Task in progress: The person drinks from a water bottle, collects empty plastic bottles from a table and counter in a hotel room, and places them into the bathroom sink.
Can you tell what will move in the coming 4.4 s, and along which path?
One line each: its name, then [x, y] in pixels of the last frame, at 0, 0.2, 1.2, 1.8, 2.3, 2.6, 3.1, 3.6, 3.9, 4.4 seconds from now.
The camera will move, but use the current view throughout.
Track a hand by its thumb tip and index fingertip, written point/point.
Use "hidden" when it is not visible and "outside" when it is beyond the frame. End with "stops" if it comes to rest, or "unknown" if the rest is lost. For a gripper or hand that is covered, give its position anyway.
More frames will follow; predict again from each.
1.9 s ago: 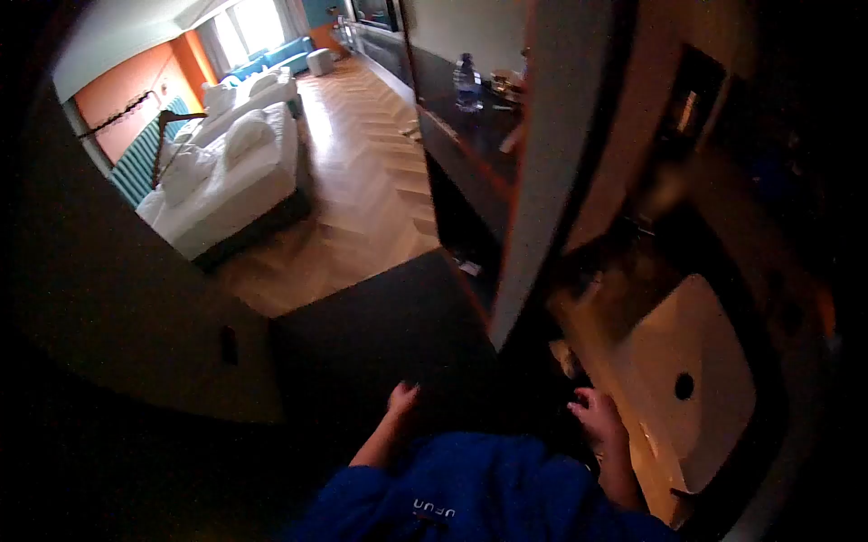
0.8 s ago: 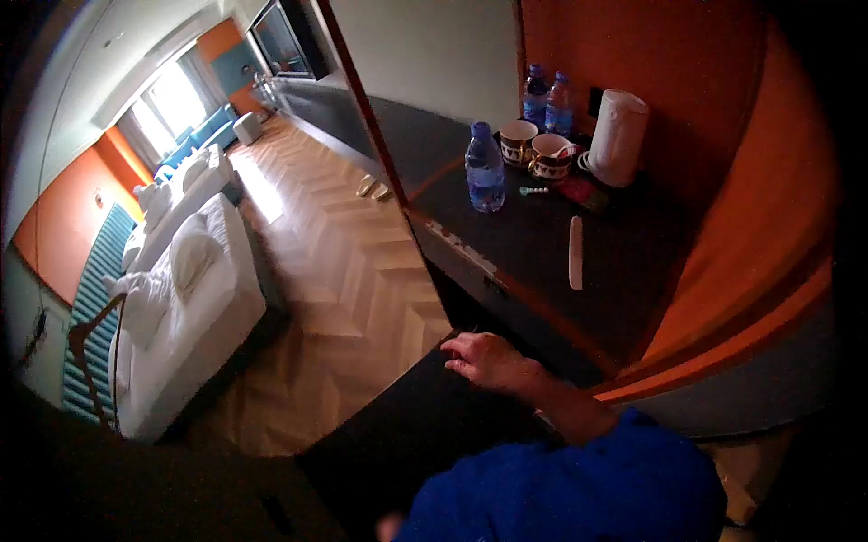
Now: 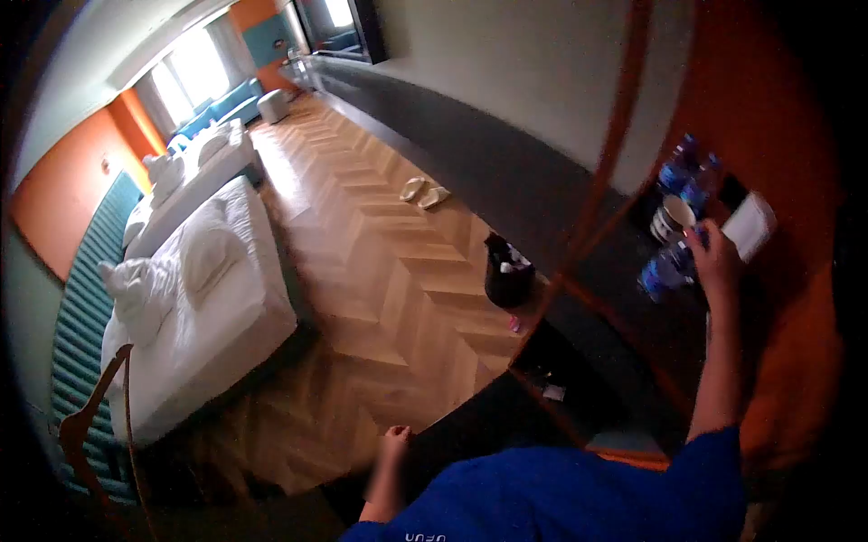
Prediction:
clear water bottle with blue label and cap: [669, 268] [671, 270] [349, 278] [308, 219] [306, 188] [287, 189] [289, 194] [297, 188] [320, 157] [343, 126]
left hand: [405, 424]/[402, 427] [411, 429]/[406, 432] [359, 274]/[332, 255] [304, 196]/[297, 199] [305, 164]/[291, 171] [286, 166]/[277, 172] [288, 180]/[276, 188] [300, 159]/[278, 173] [324, 133]/[297, 144] [336, 110]/[322, 121]
right hand: [691, 230]/[704, 220] [688, 231]/[698, 219] [313, 238]/[328, 226] [282, 167]/[292, 177] [279, 154]/[286, 151] [259, 154]/[263, 152] [245, 163]/[246, 159] [270, 158]/[268, 155] [293, 124]/[291, 123] [312, 85]/[307, 86]

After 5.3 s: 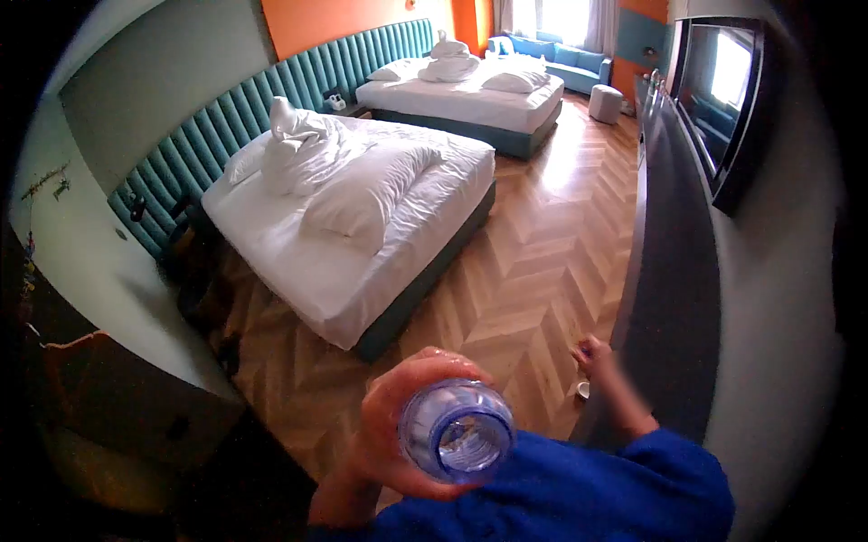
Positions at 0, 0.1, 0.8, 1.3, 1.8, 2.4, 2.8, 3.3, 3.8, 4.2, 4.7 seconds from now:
clear water bottle with blue label and cap: [456, 431] [463, 441] [568, 466] [601, 466] [564, 485] [493, 498] [478, 506] [460, 504] [466, 508] [462, 509] [454, 524]
left hand: [479, 478]/[473, 369] [492, 477]/[480, 365] [595, 453]/[581, 413] [615, 457]/[621, 449] [589, 452]/[590, 489] [541, 451]/[491, 520] [533, 450]/outside [519, 446]/outside [517, 464]/outside [512, 451]/outside [513, 463]/outside
right hand: [574, 350]/[581, 347] [597, 375]/[600, 375] [620, 388]/[619, 389] [616, 386]/[617, 387] [622, 374]/[617, 389] [619, 378]/[616, 382] stops

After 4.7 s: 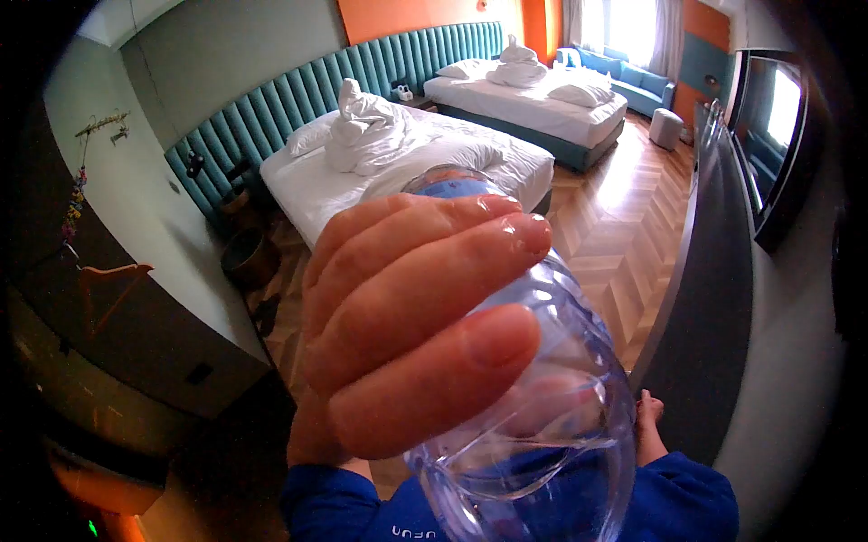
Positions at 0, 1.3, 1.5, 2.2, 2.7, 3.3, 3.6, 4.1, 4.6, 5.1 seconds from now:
clear water bottle with blue label and cap: [518, 366] [525, 358] [522, 358] [516, 380] [516, 369] [517, 367] [521, 371] [526, 377] [532, 384] [529, 384]
left hand: [557, 365]/[522, 322] [545, 380]/[553, 310] [558, 374]/[539, 316] [539, 387]/[536, 354] [551, 385]/[552, 332] [554, 387]/[532, 337] [558, 386]/[551, 348] [537, 387]/[567, 350] [531, 393]/[592, 371] [541, 391]/[586, 360]

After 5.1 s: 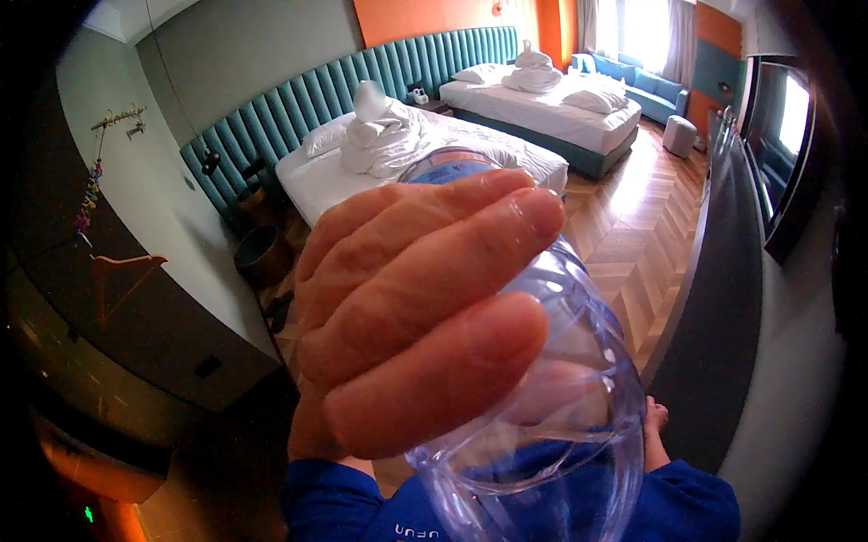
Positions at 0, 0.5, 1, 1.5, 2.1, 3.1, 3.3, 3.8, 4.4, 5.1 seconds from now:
clear water bottle with blue label and cap: [523, 359] [519, 355] [525, 350] [560, 346] [552, 366] [524, 373] [548, 367] [673, 453] [689, 439] hidden
left hand: [540, 378]/[552, 302] [549, 377]/[535, 284] [533, 363]/[549, 288] [571, 379]/[558, 279] [556, 397]/[554, 344] [526, 396]/[530, 358] [550, 392]/[559, 349] [578, 390]/[585, 354] [453, 363]/[438, 361] [489, 259]/[480, 263]
right hand: [643, 396]/[649, 405] [640, 399]/[647, 402] [648, 403]/[647, 405] [656, 328]/[638, 344] [567, 340]/[578, 332] [542, 357]/[552, 359] [577, 359]/[582, 362] [698, 444]/[698, 456] [718, 413]/[732, 422] [592, 331]/[597, 341]

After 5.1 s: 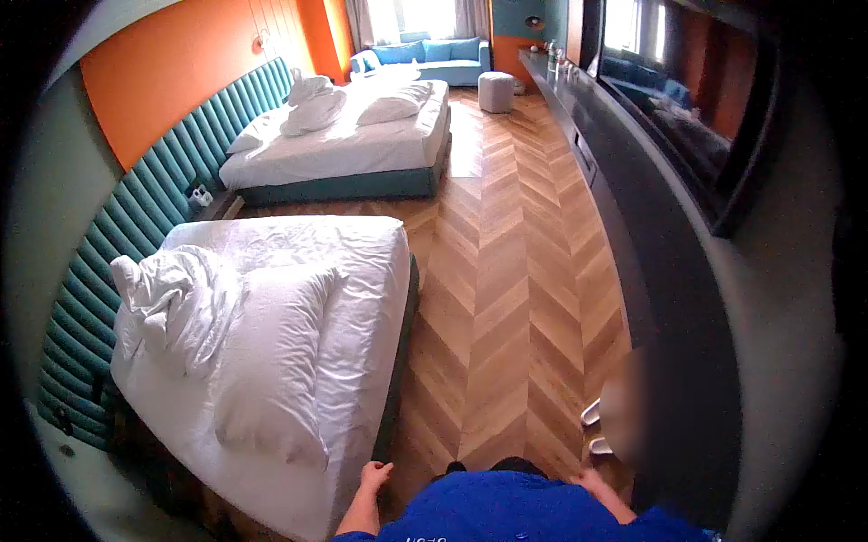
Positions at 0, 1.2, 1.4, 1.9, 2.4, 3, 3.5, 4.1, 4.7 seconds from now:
left hand: [395, 464]/[386, 468] [423, 209]/[417, 218] [442, 162]/[436, 168] [428, 145]/[423, 152] [445, 110]/[442, 115] [451, 99]/[447, 103] [448, 85]/[446, 89] [441, 80]/[440, 83] [417, 76]/[416, 79]
right hand: [566, 479]/[573, 475] [549, 238]/[549, 243] [549, 230]/[550, 235] [519, 131]/[519, 133] [523, 129]/[522, 129] [512, 95]/[512, 95] [490, 78]/[491, 79] [479, 72]/[480, 73] [443, 68]/[444, 69]

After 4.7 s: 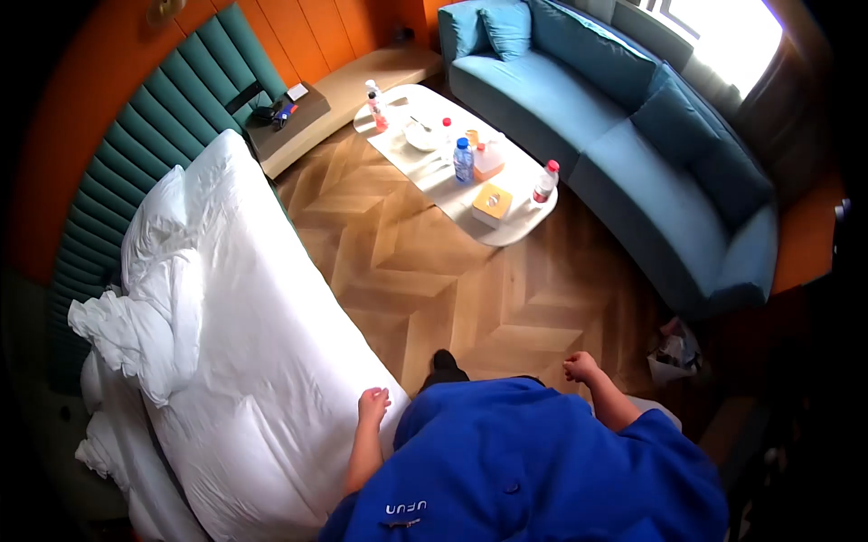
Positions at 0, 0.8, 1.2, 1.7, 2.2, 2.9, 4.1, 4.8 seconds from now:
small clear plastic bottle with blue cap: [399, 37] [399, 37] [399, 37] [399, 37] [399, 37] [399, 37] hidden [349, 53]
left hand: [386, 390]/[382, 390] [328, 275]/[328, 280] [290, 274]/[292, 283] [273, 127]/[275, 130] [253, 120]/[252, 123] outside unknown
right hand: [562, 360]/[563, 362] [444, 190]/[446, 193] [391, 165]/[396, 168] [332, 114]/[337, 116] [317, 69]/[322, 71] [372, 49]/[376, 52] unknown

